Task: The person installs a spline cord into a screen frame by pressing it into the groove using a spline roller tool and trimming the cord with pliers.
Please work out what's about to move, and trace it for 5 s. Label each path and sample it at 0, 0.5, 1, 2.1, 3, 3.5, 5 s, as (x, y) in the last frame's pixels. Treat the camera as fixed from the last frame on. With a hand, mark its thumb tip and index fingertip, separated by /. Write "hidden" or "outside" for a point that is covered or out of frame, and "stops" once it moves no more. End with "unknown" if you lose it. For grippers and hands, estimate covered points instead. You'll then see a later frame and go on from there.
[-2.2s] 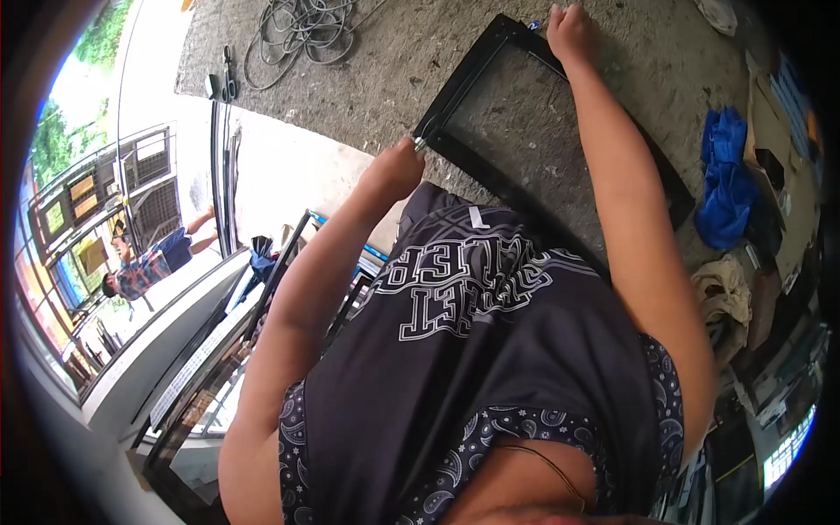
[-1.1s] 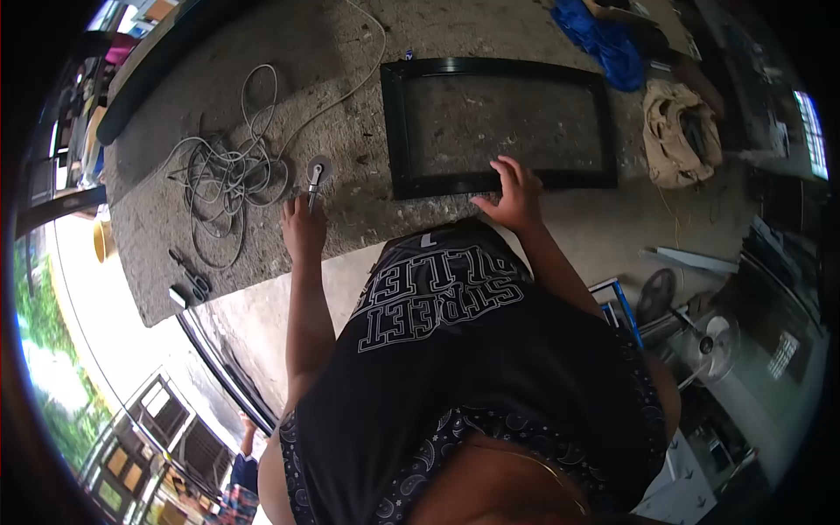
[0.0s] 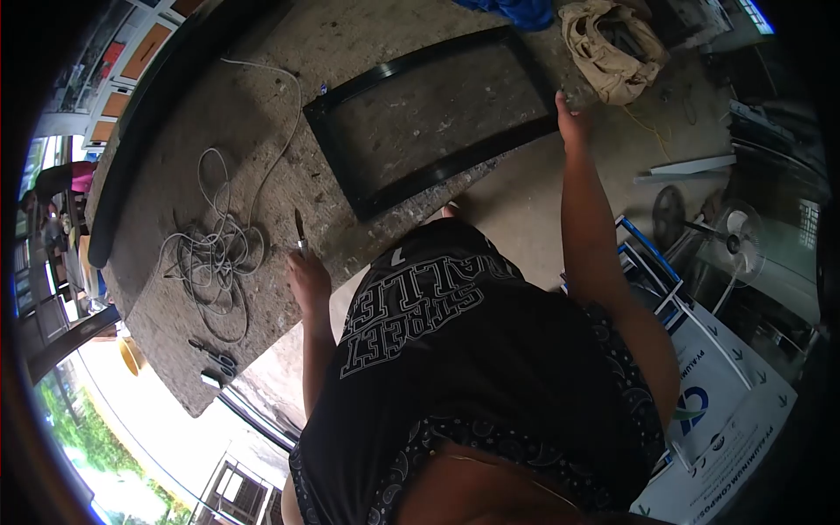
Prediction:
black screen frame with mesh: (430, 121) (432, 119) (425, 107) (398, 112) (408, 124) (437, 120) (425, 131)
metal spline roller: (302, 241) (346, 220) (312, 156) (347, 159) (205, 274) (269, 314) (344, 178)
left hand: (311, 252)/(302, 253) (357, 214)/(365, 219) (327, 155)/(329, 152) (357, 159)/(361, 164) (200, 268)/(212, 261) (272, 309)/(284, 312) (351, 185)/(341, 186)
right hand: (558, 96)/(565, 111) (550, 112)/(554, 123) (519, 158)/(515, 169) (500, 100)/(514, 100) (361, 209)/(359, 212) (365, 186)/(368, 201) (347, 66)/(357, 63)

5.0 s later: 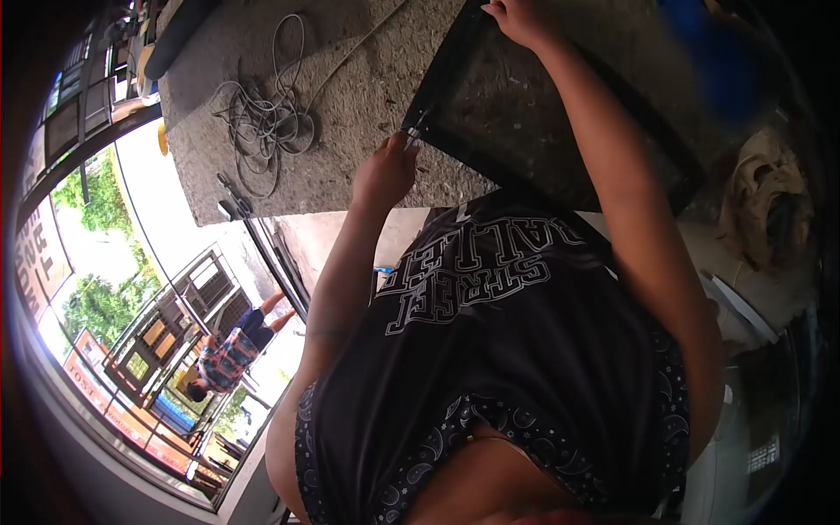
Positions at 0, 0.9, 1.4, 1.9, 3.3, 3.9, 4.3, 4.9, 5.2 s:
black screen frame with mesh: (538, 112) (536, 115) (534, 118) (540, 117) (539, 117) (539, 111) (542, 114) (559, 121) (565, 122)
metal spline roller: (412, 135) (431, 137) (414, 133) (427, 107) (416, 122) (464, 30) (392, 73) (367, 163) (367, 163)
left hand: (414, 149)/(405, 140) (431, 152)/(421, 142) (416, 148)/(404, 142) (429, 124)/(413, 121) (419, 135)/(404, 135) (456, 46)/(442, 41) (405, 90)/(390, 87) (457, 168)/(453, 130) (463, 172)/(466, 132)
right hand: (488, 4)/(503, 5) (487, 5)/outside (489, 3)/outside (490, 4)/outside (486, 5)/outside outside (498, 4)/outside (524, 208)/(529, 183) (522, 214)/(543, 193)

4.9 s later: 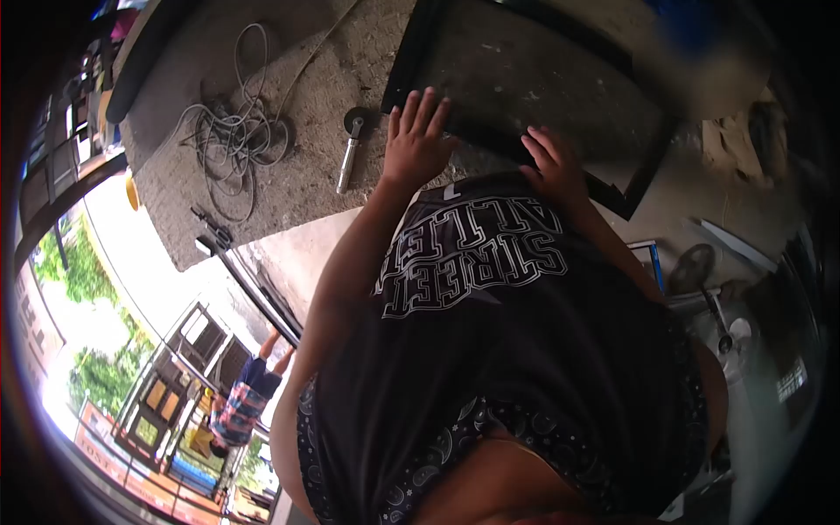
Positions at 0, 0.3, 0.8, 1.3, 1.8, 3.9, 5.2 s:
metal spline roller: (350, 152) (350, 152) (348, 145) (313, 181) (303, 187) (276, 220) (403, 102)
tangled gray spline cord: (232, 138) (232, 138) (232, 138) (232, 138) (234, 142) (201, 146) (237, 103)
left hand: (446, 140)/(435, 101) (452, 144)/(449, 102) (375, 163)/(359, 133) (318, 195)/(308, 185) (314, 197)/(303, 189) (211, 61)/(216, 49) (395, 117)/(388, 123)
right hand: (521, 168)/(522, 141) (518, 178)/(536, 150) (512, 175)/(531, 154) (396, 140)/(393, 127) (238, 126)/(252, 119) unknown

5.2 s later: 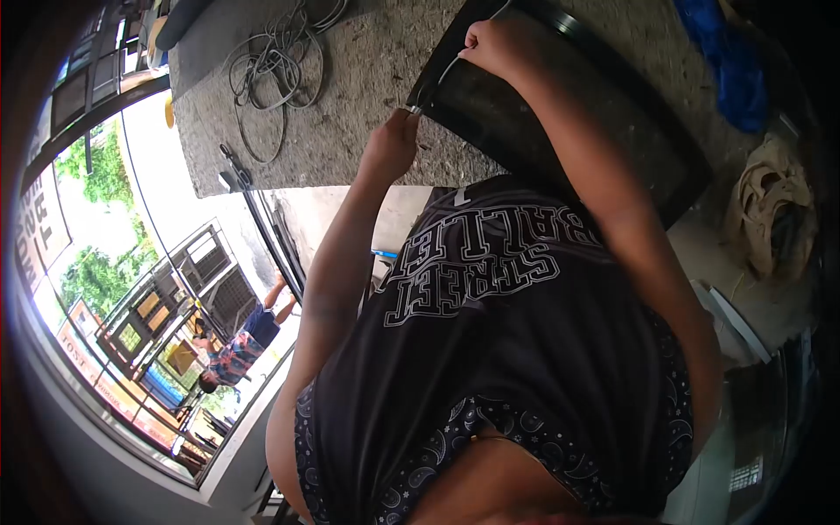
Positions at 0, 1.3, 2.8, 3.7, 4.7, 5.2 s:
metal spline roller: (413, 110) (417, 108) hidden (452, 45) (428, 15) (444, 14)
tangled gray spline cord: (278, 63) (278, 65) hidden (282, 54) (291, 42) (289, 42)

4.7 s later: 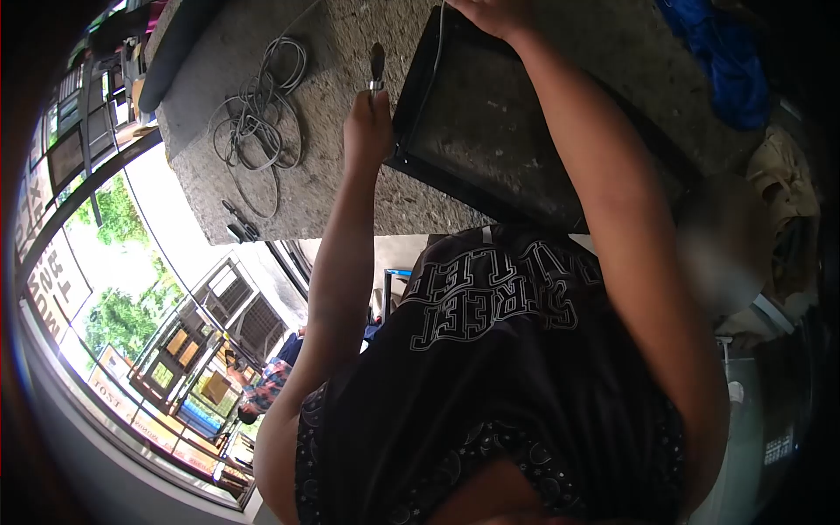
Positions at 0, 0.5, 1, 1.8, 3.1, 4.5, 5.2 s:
metal spline roller: (377, 84) (401, 75) (403, 54) (392, 72) (406, 87) (416, 80) (347, 138)
tangled gray spline cord: (259, 121) (251, 128) (244, 142) (250, 135) (258, 129) (260, 125) (252, 134)
left hand: (384, 94)/(377, 103) (396, 85)/(388, 84) (426, 92)/(414, 74) (396, 87)/(390, 73) (407, 100)/(397, 100) (419, 89)/(400, 92) (362, 152)/(357, 152)
right hand: outside (388, 38)/(398, 29) (361, 136)/(365, 124) (442, 26)/(443, 12) (436, 20)/(452, 11) (449, 8)/(451, 9) (424, 26)/(440, 21)

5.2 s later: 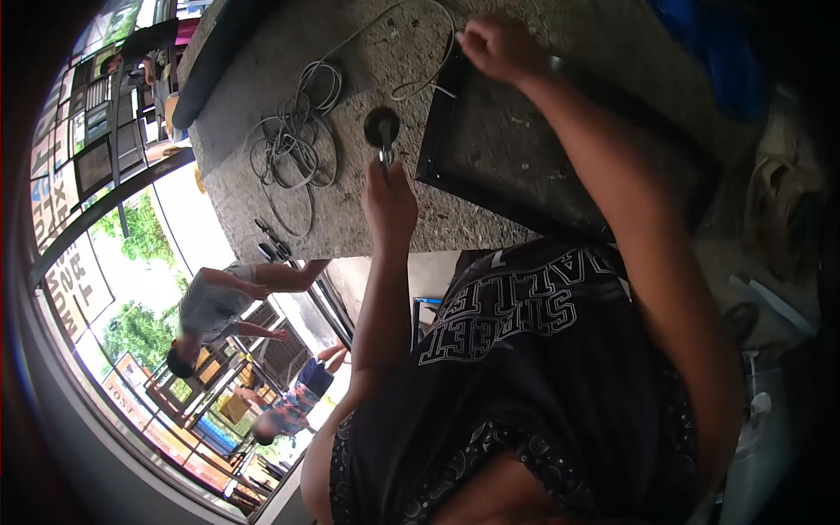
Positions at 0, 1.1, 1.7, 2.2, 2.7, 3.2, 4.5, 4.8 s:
black screen frame with mesh: (558, 151) (558, 151) (558, 151) (558, 151) (558, 151) (558, 151) (554, 134) (550, 129)
metal spline roller: (385, 151) (425, 143) (433, 114) (442, 100) (447, 94) (451, 83) (460, 64) (455, 60)
left hand: (399, 164)/(394, 165) (431, 151)/(425, 153) (435, 118)/(426, 125) (444, 110)/(430, 121) (452, 98)/(434, 108) (456, 84)/(439, 91) (459, 78)/(447, 88) (461, 70)/(446, 79)
right hand: (451, 49)/(464, 44) (474, 26)/(474, 24) (474, 20)/(475, 19) (474, 21)/(477, 20) (470, 20)/(480, 18) (466, 20)/(490, 22) (487, 14)/(503, 14) (484, 13)/(502, 13)

